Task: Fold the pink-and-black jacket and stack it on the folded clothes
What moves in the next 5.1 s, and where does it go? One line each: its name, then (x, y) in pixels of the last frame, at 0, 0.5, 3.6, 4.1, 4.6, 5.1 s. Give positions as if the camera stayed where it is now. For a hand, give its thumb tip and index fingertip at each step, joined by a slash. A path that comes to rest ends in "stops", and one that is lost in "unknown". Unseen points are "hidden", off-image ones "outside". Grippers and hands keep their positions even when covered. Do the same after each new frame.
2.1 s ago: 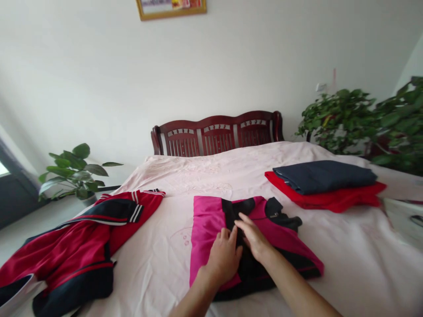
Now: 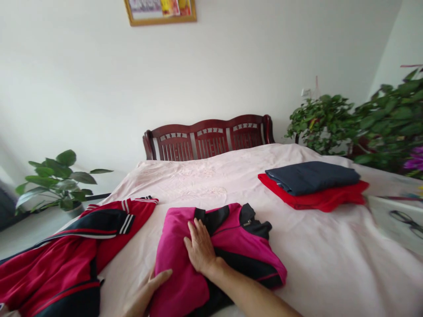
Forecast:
pink-and-black jacket: (215, 254) (237, 246) (312, 169) (304, 170) stops
left hand: (171, 267)/(171, 256) (234, 231)/(221, 212) unknown

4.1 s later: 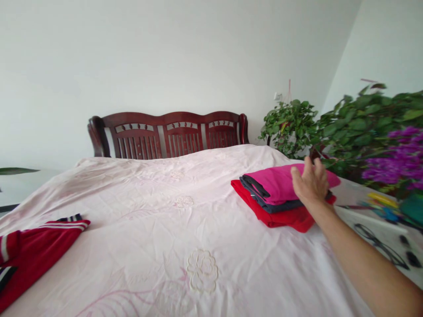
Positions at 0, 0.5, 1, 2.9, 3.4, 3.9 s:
right hand: (294, 170)/(308, 159) (261, 189)/(257, 177) (180, 274)/(179, 255) (184, 264)/(185, 251) (198, 259)/(196, 249) outside

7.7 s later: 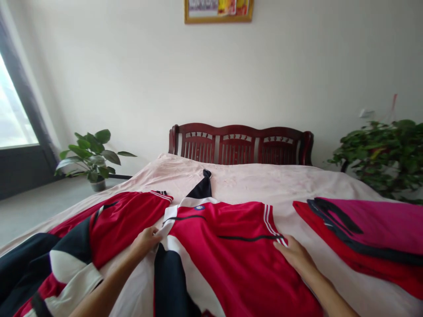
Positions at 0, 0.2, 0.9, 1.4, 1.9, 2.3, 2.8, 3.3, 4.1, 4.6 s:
red, white and navy track jacket: (228, 251) (235, 254) (230, 261) (230, 261) (230, 261) (230, 261) (230, 261) (230, 261) (230, 261) (233, 248)
left hand: (162, 234)/(159, 235) (152, 247)/(152, 247) (144, 268)/(145, 252) (143, 268)/(143, 255) (144, 269)/(144, 255) (143, 269)/(144, 255) (143, 269)/(143, 255) (142, 270)/(143, 256) (171, 209)/(177, 206) (201, 198)/(197, 196)
right hand: (281, 237)/(282, 235) (299, 236)/(302, 231) (331, 284)/(321, 275) (330, 285)/(323, 278) (331, 284)/(323, 278) (331, 282)/(322, 276) (331, 283)/(322, 277) (331, 284)/(322, 278) (262, 247)/(254, 241) (247, 257)/(239, 247)

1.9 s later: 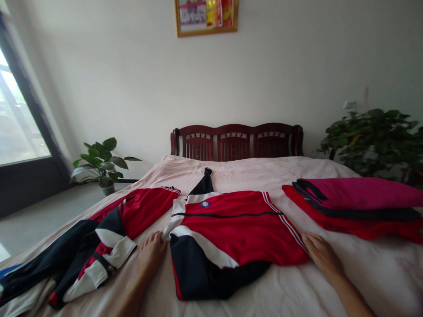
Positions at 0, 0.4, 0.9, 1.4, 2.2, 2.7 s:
red, white and navy track jacket: (230, 231) (230, 231) (230, 231) (230, 231) (230, 231) (232, 221)
left hand: (165, 240)/(163, 232) (164, 241)/(163, 233) (164, 240)/(162, 233) (164, 241)/(162, 233) (181, 196)/(185, 194) (204, 188)/(200, 187)
right hand: (305, 238)/(301, 236) (305, 236)/(301, 235) (305, 237)/(301, 236) (305, 237)/(300, 236) (252, 216)/(247, 213) (243, 227)/(237, 221)

